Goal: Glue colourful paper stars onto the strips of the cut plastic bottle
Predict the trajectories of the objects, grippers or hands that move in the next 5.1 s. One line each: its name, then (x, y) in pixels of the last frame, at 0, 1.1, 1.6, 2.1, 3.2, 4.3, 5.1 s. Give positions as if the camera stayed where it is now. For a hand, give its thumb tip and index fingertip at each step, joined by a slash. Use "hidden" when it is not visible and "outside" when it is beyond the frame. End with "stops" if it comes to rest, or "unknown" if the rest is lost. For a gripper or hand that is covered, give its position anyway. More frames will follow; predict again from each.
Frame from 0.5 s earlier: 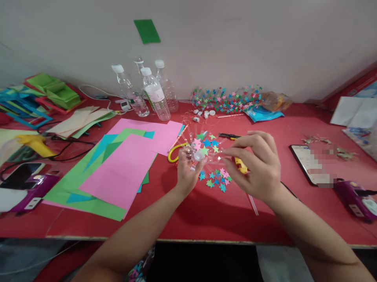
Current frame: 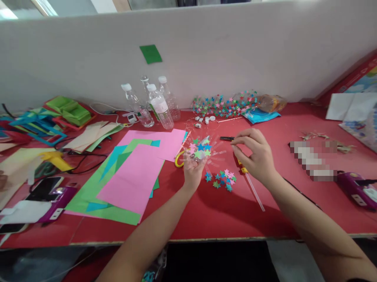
clear plastic bottle cut into strips: (200, 150) (209, 152) (211, 157) (211, 156) (215, 161) (215, 158) (215, 158)
yellow hot glue gun: (242, 167) (242, 167) (242, 167) (242, 167) (242, 167) (245, 163) (242, 156)
right hand: (235, 145)/(232, 146) (228, 153)/(225, 145) (225, 159)/(222, 154) (231, 155)/(229, 149) (227, 161)/(225, 154) (255, 164)/(250, 163) (248, 164)/(244, 157)

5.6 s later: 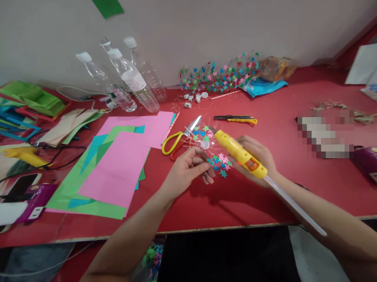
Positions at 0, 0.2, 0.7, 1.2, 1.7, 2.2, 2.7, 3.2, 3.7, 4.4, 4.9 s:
yellow hot glue gun: (240, 154) (230, 166) (234, 162) (236, 164) (233, 165) (233, 164) (233, 165) (233, 164) (248, 130) (235, 136) (235, 136)
blue paper star: (206, 162) (209, 162) (217, 162) (195, 149) (196, 149) (196, 149) (196, 150) (196, 149) (188, 144) (207, 163) (206, 154)
left hand: (212, 164)/(207, 160) (221, 169)/(214, 165) (222, 173)/(219, 173) (193, 152)/(194, 156) (193, 153)/(195, 159) (193, 153)/(195, 158) (193, 153)/(195, 158) (193, 154)/(197, 158) (185, 149)/(187, 154) (202, 162)/(200, 167) (196, 150)/(199, 146)
right hand: (230, 159)/(234, 157) (220, 172)/(225, 171) (221, 168)/(226, 169) (224, 176)/(229, 174) (221, 174)/(231, 177) (220, 174)/(232, 177) (220, 174)/(232, 177) (219, 175)/(233, 175) (241, 144)/(247, 138) (216, 161)/(210, 160) (217, 139)/(217, 143)

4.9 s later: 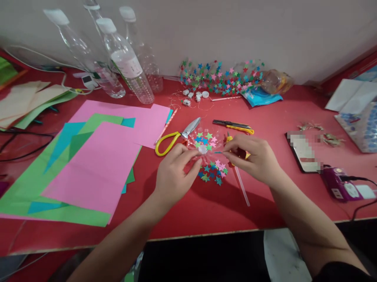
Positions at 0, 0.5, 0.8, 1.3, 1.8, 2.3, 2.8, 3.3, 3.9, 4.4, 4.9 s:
blue paper star: (209, 165) (208, 156) (209, 156) (208, 157) (207, 157) (204, 156) (203, 145) hidden hidden hidden hidden
left hand: (200, 160)/(202, 156) (204, 163)/(206, 153) (204, 165)/(208, 156) (202, 164)/(208, 156) (203, 162)/(207, 160) (200, 155)/(201, 157) (202, 146)/(199, 147) (205, 142)/(199, 142) (205, 142)/(201, 142) (203, 141)/(200, 143) (202, 144)/(200, 143)
right hand: (224, 154)/(224, 157) (214, 158)/(213, 159) (213, 161)/(213, 162) (213, 160)/(211, 159) (210, 157)/(210, 159) (211, 154)/(210, 155) (228, 145)/(225, 147) (231, 142)/(228, 145) (229, 143)/(226, 144) stops

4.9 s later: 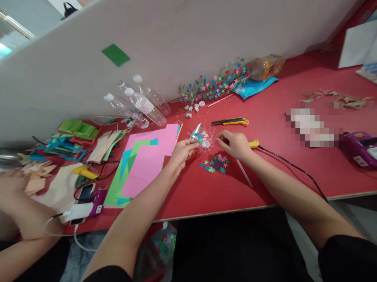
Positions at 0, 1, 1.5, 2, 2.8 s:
left hand: (200, 144)/(198, 144) (199, 142)/(198, 145) (193, 142)/(195, 143) (181, 147)/(178, 141) (196, 152)/(196, 144)
right hand: (218, 139)/(218, 140) (214, 144)/(213, 142) (216, 143)/(213, 143) (211, 139)/(211, 135) (212, 137)/(208, 133)

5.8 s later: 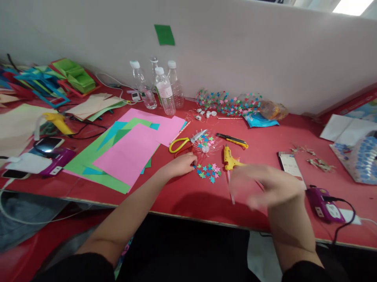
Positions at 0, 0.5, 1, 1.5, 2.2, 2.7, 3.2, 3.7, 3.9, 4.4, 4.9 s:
yellow hot glue gun: (230, 160) (230, 160) (235, 153) (236, 161) (232, 170) (226, 176) (235, 162) (242, 162) (236, 165) (230, 165) (230, 166)
blue paper star: (195, 167) (195, 168) hidden hidden hidden hidden hidden (217, 155) (208, 149) stops
left hand: (192, 167)/(194, 167) (194, 170)/(194, 172) (190, 167)/(192, 171) (217, 163)/(216, 164) (227, 165)/(221, 169) (224, 165)/(218, 166) (223, 165)/(220, 166) (216, 157)/(214, 160) (206, 150)/(205, 154) stops
right hand: (235, 199)/(226, 186) (238, 164)/(234, 161) (234, 159)/(236, 155) (224, 164)/(228, 168) (231, 167)/(227, 167) (227, 171)/(222, 169) (225, 163)/(227, 165) (229, 161)/(229, 162) (225, 168)/(228, 173) (219, 168)/(225, 175) (219, 169)/(225, 175)

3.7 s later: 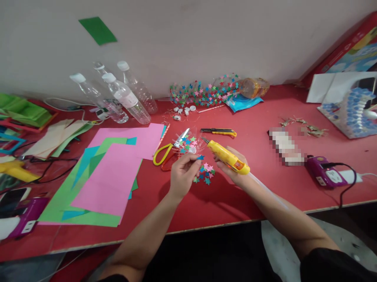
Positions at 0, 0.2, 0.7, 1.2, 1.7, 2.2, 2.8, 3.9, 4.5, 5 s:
yellow hot glue gun: (228, 158) (222, 164) (218, 165) (217, 166) (217, 166) (218, 167) (218, 167) (218, 168) (222, 146) (217, 149)
blue paper star: (201, 157) (189, 153) (189, 155) (189, 155) (189, 155) (189, 155) (188, 155) hidden (176, 155) (188, 164)
left hand: (200, 160)/(200, 164) (187, 155)/(188, 159) (188, 158)/(190, 161) (188, 157)/(189, 162) (187, 158)/(189, 161) (187, 158)/(189, 161) (186, 158)/(189, 161) (186, 158)/(189, 160) (174, 156)/(175, 160) (186, 166)/(184, 170)
right hand: (215, 160)/(216, 161) (212, 170)/(217, 173) (207, 171)/(216, 176) (207, 171)/(216, 176) (208, 171)/(216, 175) (208, 170)/(216, 175) (207, 170)/(218, 175) (208, 169)/(220, 175) (228, 154)/(225, 147) (209, 157)/(206, 157)

